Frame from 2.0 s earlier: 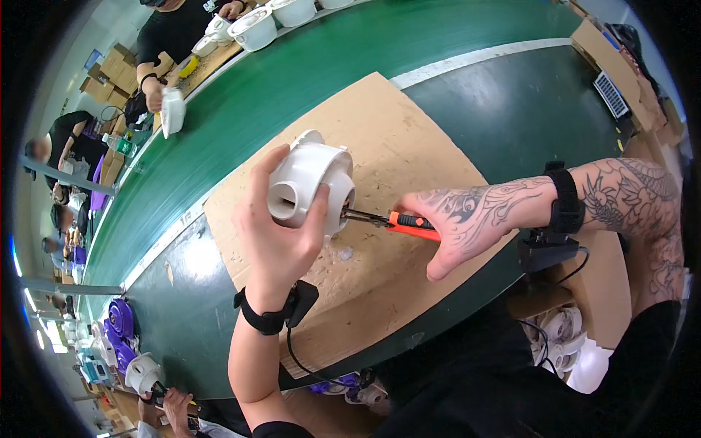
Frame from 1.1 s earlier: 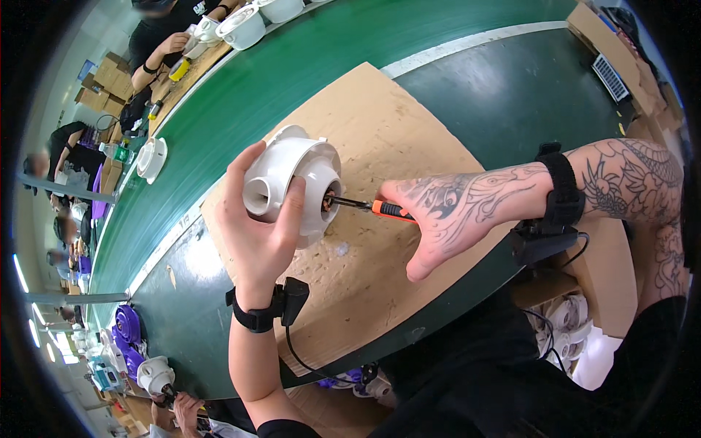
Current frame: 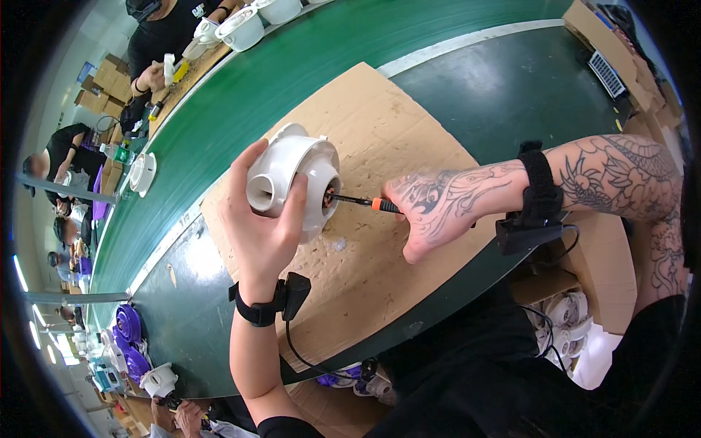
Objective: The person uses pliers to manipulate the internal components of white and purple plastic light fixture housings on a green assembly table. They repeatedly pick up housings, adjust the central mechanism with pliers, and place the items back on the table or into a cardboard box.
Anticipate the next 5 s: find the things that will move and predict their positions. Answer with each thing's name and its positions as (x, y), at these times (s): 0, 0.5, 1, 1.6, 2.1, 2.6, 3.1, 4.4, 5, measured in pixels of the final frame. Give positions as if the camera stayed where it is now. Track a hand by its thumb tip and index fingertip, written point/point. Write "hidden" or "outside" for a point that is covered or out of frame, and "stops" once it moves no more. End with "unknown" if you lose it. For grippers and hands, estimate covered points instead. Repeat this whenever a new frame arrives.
orange-handled pliers: (378, 204) (380, 199) (381, 190) (410, 188) (481, 152) (385, 204) (375, 189) (375, 221) (362, 222)
white plastic housing: (294, 183) (295, 182) (299, 179) (329, 178) (258, 180) (288, 182) (287, 184) (280, 212) (273, 218)
small metal and copper insert: (329, 196) (329, 196) (332, 187) (365, 189) (290, 183) (314, 188) (317, 189) (296, 215) (300, 224)
left hand: (298, 183)/(268, 146) (300, 178)/(268, 143) (303, 177)/(268, 146) (332, 184)/(299, 147) (259, 182)/(225, 159) (275, 174)/(257, 149) (281, 177)/(253, 147) (262, 187)/(249, 165) (269, 194)/(250, 172)
right hand: (417, 254)/(414, 218) (423, 232)/(417, 212) (430, 222)/(428, 210) (453, 214)/(442, 197) (510, 183)/(498, 169) (428, 240)/(413, 208) (417, 229)/(417, 196) (417, 232)/(406, 212) (411, 245)/(397, 221)

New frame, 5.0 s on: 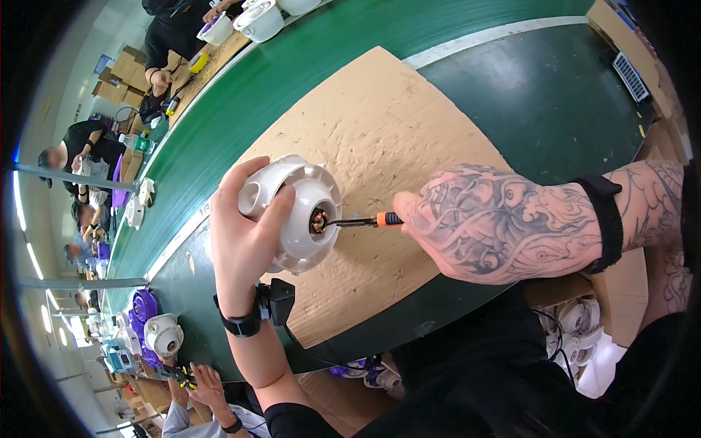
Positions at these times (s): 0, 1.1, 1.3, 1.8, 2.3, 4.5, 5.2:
orange-handled pliers: (381, 220) (378, 224) (371, 226) (370, 227) (379, 198) (427, 153) (438, 171)
white plastic housing: (291, 214) (301, 214) (297, 216) (293, 216) (294, 182) (351, 207) (352, 202)
small metal and copper insert: (319, 220) (380, 210) (374, 217) (374, 229) (422, 199) hidden (404, 253)
left hand: (288, 190)/(269, 166) (305, 191)/(282, 167) (300, 195)/(280, 171) (295, 202)/(270, 176) (302, 178)/(262, 146) (306, 199)/(300, 190) (391, 274)/(392, 252)
right hand: (428, 245)/(415, 220) (420, 252)/(407, 220) (424, 263)/(416, 234) (421, 260)/(408, 234) (430, 234)/(426, 219) (480, 204)/(421, 176) (498, 177)/(430, 198)

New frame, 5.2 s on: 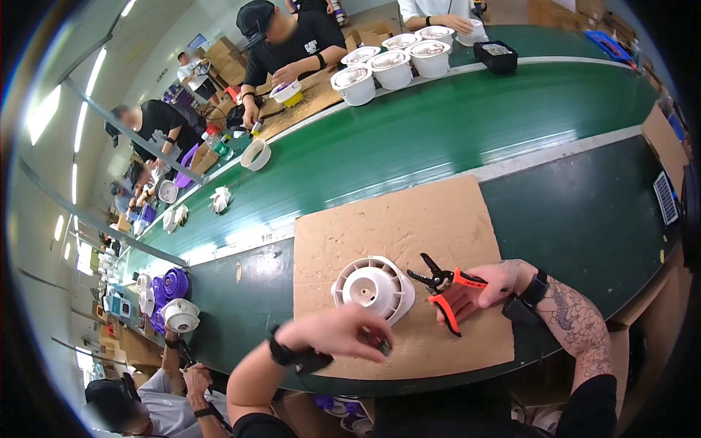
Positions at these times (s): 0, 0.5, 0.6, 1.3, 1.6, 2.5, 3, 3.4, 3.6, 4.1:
orange-handled pliers: (446, 287) (446, 285) (445, 286) (436, 286) (457, 308) outside outside outside outside outside
white plastic housing: (372, 291) (315, 185) (301, 175) (277, 171) (189, 229) stops
small metal and copper insert: (384, 347) (351, 185) (333, 163) (207, 209) stops
left hand: (380, 351)/(389, 335) (366, 194)/(358, 187) (349, 171)/(340, 166) (300, 177)/(289, 175) (300, 196)/(296, 186) (318, 330)/(324, 317) (315, 327)/(319, 318) (317, 325)/(322, 318) (327, 332)/(329, 328) (336, 357)/(338, 317)
right hand: (487, 307)/(435, 303) (481, 308)/(438, 305) (482, 309)/(438, 306) (468, 309)/(431, 309) (482, 355)/(448, 335) outside outside outside outside outside

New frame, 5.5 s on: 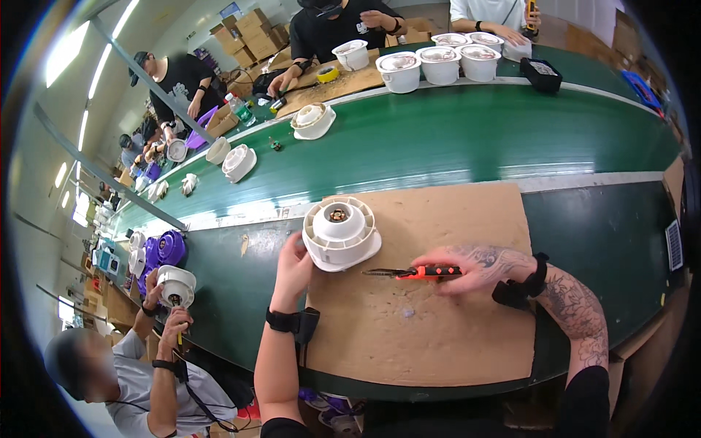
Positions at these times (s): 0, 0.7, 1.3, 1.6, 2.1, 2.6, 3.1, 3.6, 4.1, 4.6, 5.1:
orange-handled pliers: (422, 272) (413, 272) (412, 263) (413, 262) (414, 267) (419, 263) (422, 262) (428, 255) (432, 255) (424, 267) (428, 246)
white plastic housing: (341, 232) (340, 222) (348, 236) (349, 232) (354, 241) (358, 233) (372, 231) (376, 229) (380, 233) (378, 241) (382, 225)
left hand: (319, 243)/(313, 228) (333, 240)/(317, 219) (341, 250)/(316, 224) (347, 248)/(318, 223) (347, 246)/(325, 224) (357, 224)/(340, 208) (378, 228)/(356, 202) (380, 229)/(360, 202) (382, 238)/(361, 209) (383, 248)/(361, 220) (387, 223)/(364, 197)
right hand: (439, 296)/(418, 271) (428, 314)/(422, 293) (436, 300)/(434, 260) (434, 290)/(431, 252) (435, 290)/(425, 262) (444, 286)/(435, 276) (447, 284)/(439, 279) (449, 278)/(442, 279) (454, 277)/(452, 261) (448, 306)/(450, 285) (451, 292)/(450, 269)

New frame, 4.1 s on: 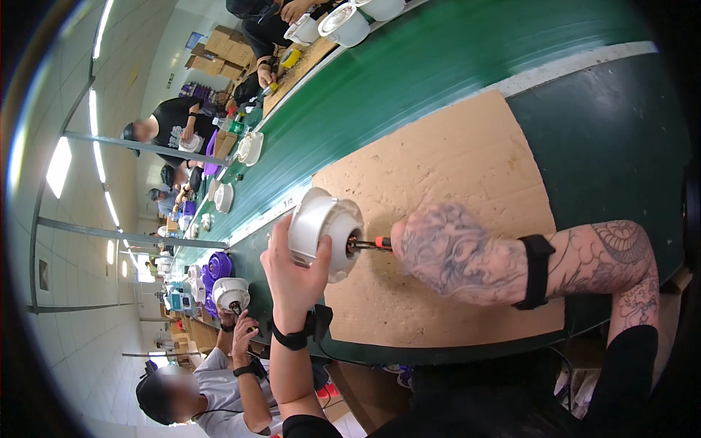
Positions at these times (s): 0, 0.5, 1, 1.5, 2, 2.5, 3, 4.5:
orange-handled pliers: (379, 243) (382, 253) (380, 230) (386, 213) (394, 217) (414, 203) (422, 212) (451, 208)
white plastic housing: (325, 233) (326, 241) (332, 220) (336, 203) (342, 199) (355, 193) (347, 198) (362, 191)
left hand: (323, 240)/(296, 219) (330, 248)/(301, 228) (331, 220)/(305, 201) (333, 205)/(310, 184) (342, 209)/(312, 188) (368, 199)/(331, 188) (353, 205)/(324, 195) (374, 203)/(334, 194)
right hand: (412, 261)/(409, 241) (413, 293)/(422, 262) (410, 279)/(423, 243) (415, 266)/(427, 239) (430, 259)/(441, 246) (443, 231)/(445, 215) (455, 240)/(428, 229) (494, 253)/(448, 229)

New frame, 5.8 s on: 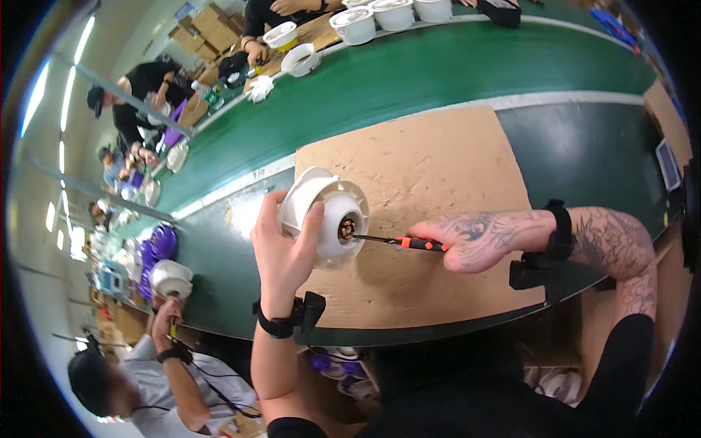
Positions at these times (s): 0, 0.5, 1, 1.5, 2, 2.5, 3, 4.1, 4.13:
orange-handled pliers: (406, 243) (386, 239) (383, 238) (379, 239) (379, 241) (385, 239) (382, 211) (394, 227) (395, 229)
white plastic housing: (326, 217) (323, 217) (329, 217) (330, 218) (332, 221) (334, 223) (339, 192) (342, 178) (342, 179)
left hand: (321, 205)/(300, 200) (322, 211)/(291, 203) (331, 215)/(295, 204) (332, 217)/(299, 208) (334, 224)/(300, 215) (336, 228)/(300, 219) (342, 182)/(319, 177) (353, 185)/(321, 168) (353, 187)/(321, 170)
right hand: (453, 259)/(412, 243) (423, 249)/(425, 254) (412, 253)/(422, 255) (411, 265)/(418, 260) (407, 257)/(414, 255) (423, 261)/(425, 256) (416, 243)/(412, 236) (417, 262)/(416, 250) (418, 262)/(416, 248)

